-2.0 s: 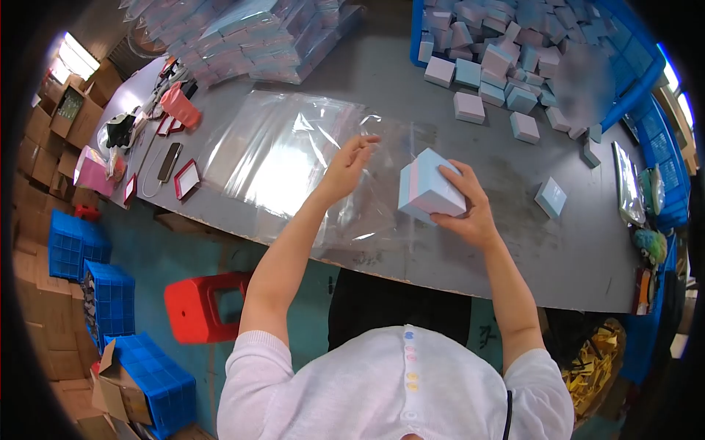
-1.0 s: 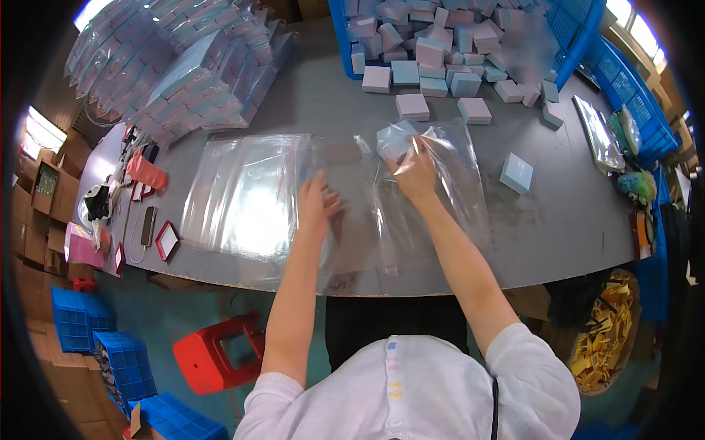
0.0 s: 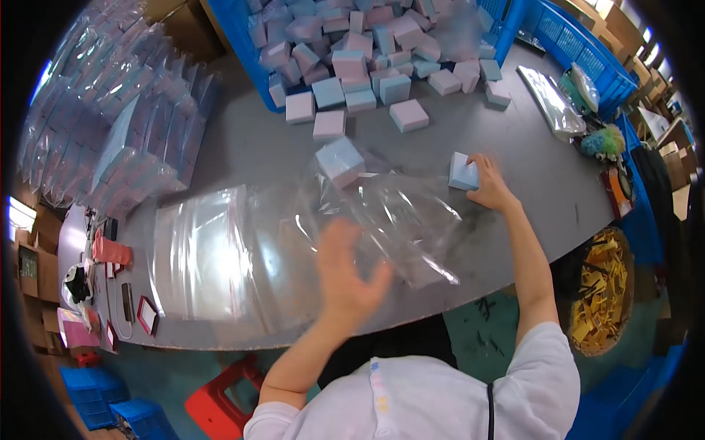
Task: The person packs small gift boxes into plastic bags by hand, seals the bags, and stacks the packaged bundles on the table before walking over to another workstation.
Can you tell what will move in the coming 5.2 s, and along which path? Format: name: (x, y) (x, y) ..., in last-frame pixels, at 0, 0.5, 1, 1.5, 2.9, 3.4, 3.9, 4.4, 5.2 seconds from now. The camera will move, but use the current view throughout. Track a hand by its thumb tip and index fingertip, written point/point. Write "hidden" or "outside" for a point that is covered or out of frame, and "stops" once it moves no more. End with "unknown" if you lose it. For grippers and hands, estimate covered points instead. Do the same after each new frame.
clear plastic bag: (386, 220) (360, 216) (351, 250) (330, 218) (359, 236) (328, 240) (331, 247) (339, 243) (340, 245)
pair of blue and pink gift boxes: (464, 172) (403, 108) (430, 299) (347, 234) (328, 195) (281, 205) stops
pair of blue and pink gift boxes: hidden hidden hidden hidden hidden hidden hidden (433, 145) (402, 216)
left hand: (379, 260)/(352, 228) (388, 288)/(374, 260) (368, 261)/(366, 261) (301, 230)/(281, 233) (296, 222)/(301, 226) (252, 244)/(259, 233) (263, 240)/(272, 238) (288, 248)/(258, 233) (338, 278)/(332, 274)
right hand: (471, 180)/(473, 158) (402, 127)/(406, 99) (454, 298)/(421, 252) (363, 250)/(357, 214) (328, 215)/(339, 187) (340, 183)/(325, 161) (326, 117)/(335, 105) (437, 160)/(435, 124) (423, 241)/(399, 186)

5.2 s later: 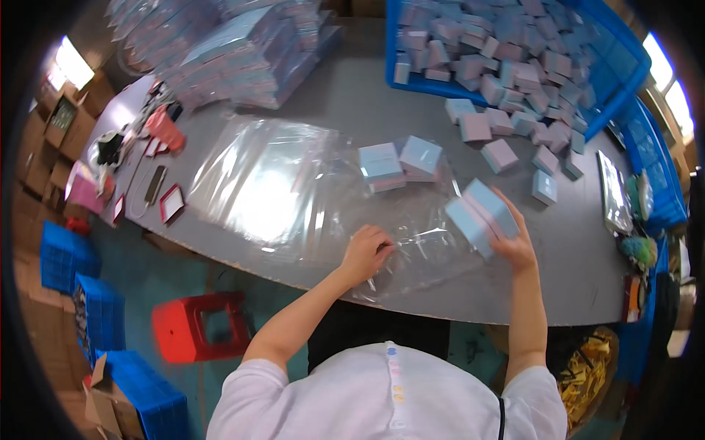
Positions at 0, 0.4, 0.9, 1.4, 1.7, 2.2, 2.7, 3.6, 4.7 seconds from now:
clear plastic bag: (408, 220) (380, 213) (387, 217) (373, 220) (380, 216) (388, 201) (389, 208) (381, 201) (380, 204)
pair of blue and pink gift boxes: (481, 217) (400, 226) (365, 212) (354, 193) (354, 183) (338, 168) stops
left hand: (394, 247)/(390, 242) (386, 239)/(380, 222) (344, 251)/(342, 247) (342, 251)/(338, 246) (369, 255)/(364, 253) (375, 252)/(373, 249) (358, 249)/(354, 248) (366, 240)/(364, 238) (353, 246)/(357, 228)
right hand: (494, 243)/(491, 192) (384, 244)/(389, 205) (364, 230)/(367, 189) (343, 211)/(343, 178) (346, 202)/(347, 168) (381, 206)/(382, 189) (407, 227)/(405, 197) (491, 140)/(508, 123) (498, 159)/(500, 134)

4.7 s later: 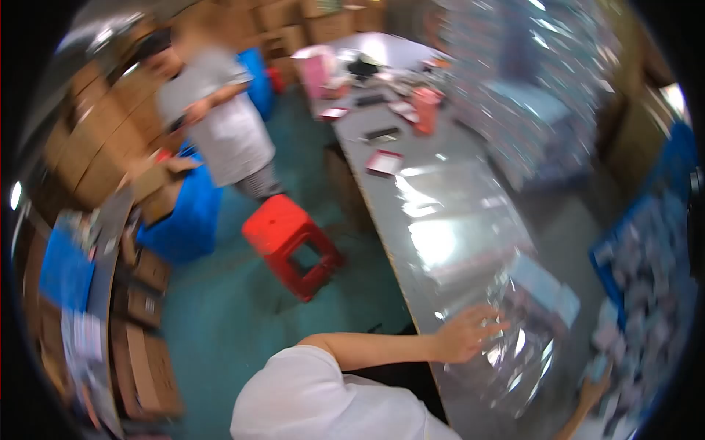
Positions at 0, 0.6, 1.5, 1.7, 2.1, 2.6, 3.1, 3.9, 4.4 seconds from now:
clear plastic bag: (518, 330) (532, 336) (529, 330) (527, 336) (528, 332) (538, 331) (534, 327) stops
pair of blue and pink gift boxes: (598, 368) (537, 339) (556, 318) stops
pair of blue and pink gift boxes: (610, 316) (610, 316) (612, 308) (600, 351) (528, 405) (538, 314) (530, 298) stops
large blue plastic crate: (655, 253) (655, 253) (655, 253) (655, 253) (655, 253) (655, 253) (682, 284) (666, 325) (666, 325)
left hand: (487, 339)/(503, 333) (514, 363)/(523, 364) (517, 355)/(529, 355) (516, 358)/(527, 359) (519, 358)/(531, 357) (507, 382)/(531, 370) (625, 228)/(622, 212) (533, 392)/(572, 360) (492, 350)/(515, 334)
right hand: (593, 375)/(611, 359) (522, 349)/(554, 339) (606, 316)/(623, 310) (596, 359)/(615, 338) (529, 419)/(556, 387) (518, 350)/(546, 336) (556, 424)/(566, 421) (571, 389)/(599, 385) (537, 435)/(571, 428)

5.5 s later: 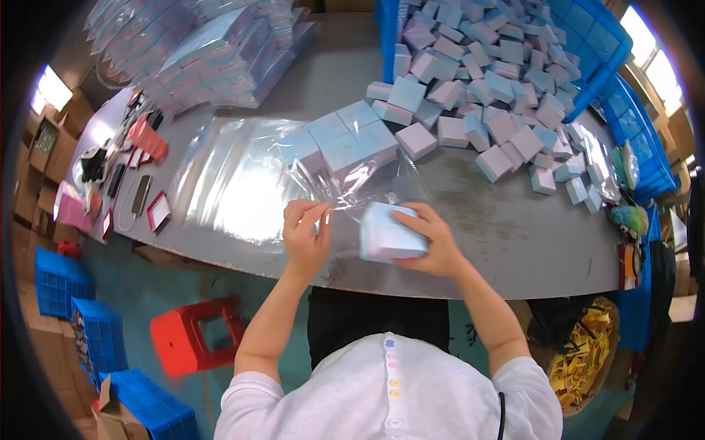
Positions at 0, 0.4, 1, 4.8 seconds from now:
clear plastic bag: (350, 165) (340, 176) (328, 172) (343, 182)
pair of blue and pink gift boxes: (392, 232) (319, 195) (306, 185) (306, 185)
left hand: (327, 210)/(327, 204) (324, 241)/(319, 243) (320, 231)/(316, 232) (382, 231)/(376, 232)
right hand: (404, 255)/(402, 210) (320, 222)/(327, 183) (337, 232)/(326, 202) (460, 218)/(463, 186)

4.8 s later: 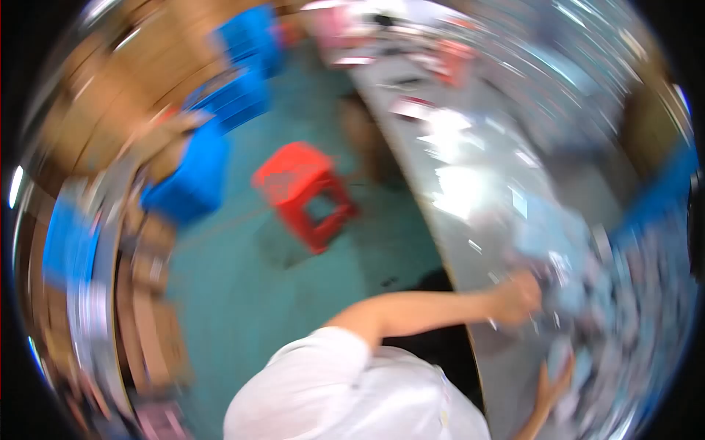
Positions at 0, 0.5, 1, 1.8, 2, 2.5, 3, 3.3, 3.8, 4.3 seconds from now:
clear plastic bag: (545, 258) (568, 268) (568, 268) (570, 275) (573, 272) (562, 266) (549, 257) (549, 251) (546, 254) (544, 249)
pair of blue and pink gift boxes: hidden (587, 362) (558, 357) (552, 276) stops
pair of blue and pink gift boxes: hidden (601, 310) (601, 310) (596, 307) (594, 381) (531, 343) (515, 268) (515, 242) stops
left hand: (531, 311)/(529, 307) (533, 301)/(540, 299) (540, 298)/(550, 295) (539, 300)/(550, 301) (540, 296)/(550, 297) (531, 284)/(541, 282) (495, 288)/(499, 286) (499, 280)/(505, 276) (496, 311)/(508, 308) (493, 315)/(501, 317)
right hand: (550, 363)/(575, 350) (561, 376)/(585, 375) (534, 371)/(560, 351) (594, 313)/(610, 315) (584, 380)/(604, 383) (516, 360)/(547, 348) (494, 291)/(524, 281) (501, 295)/(514, 278) (512, 285)/(523, 283) (548, 242)/(550, 244)

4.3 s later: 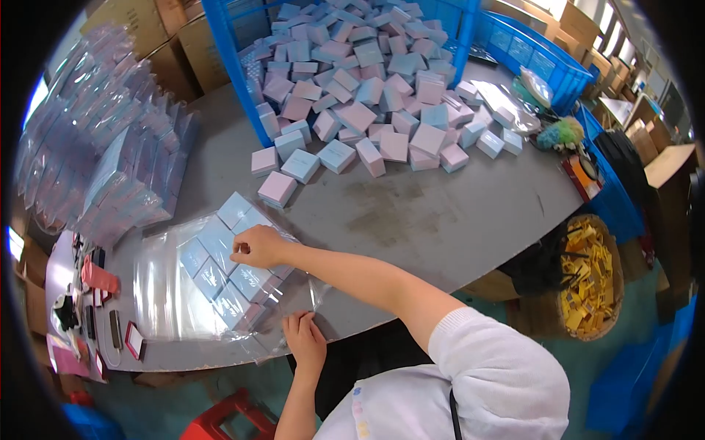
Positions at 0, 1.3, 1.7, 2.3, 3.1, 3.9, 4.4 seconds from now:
clear plastic bag: (242, 269) (243, 280) (241, 273) (232, 269) (232, 255) (75, 162) (95, 129)
thin adhesive backing strip: hidden (294, 314) (321, 407) (321, 407) hidden hidden hidden
left hand: (312, 321)/(314, 314) (309, 317)/(307, 315) (266, 435)/(260, 424) (239, 338)/(232, 338) (217, 302)/(220, 303) (90, 177)/(88, 201) (239, 210)/(239, 206)
right hand: (238, 260)/(243, 254) (238, 258)/(244, 252) (266, 223)/(249, 218) (320, 250)/(316, 246) (289, 225)/(298, 230) (268, 216)/(263, 207) (367, 323)/(369, 317)

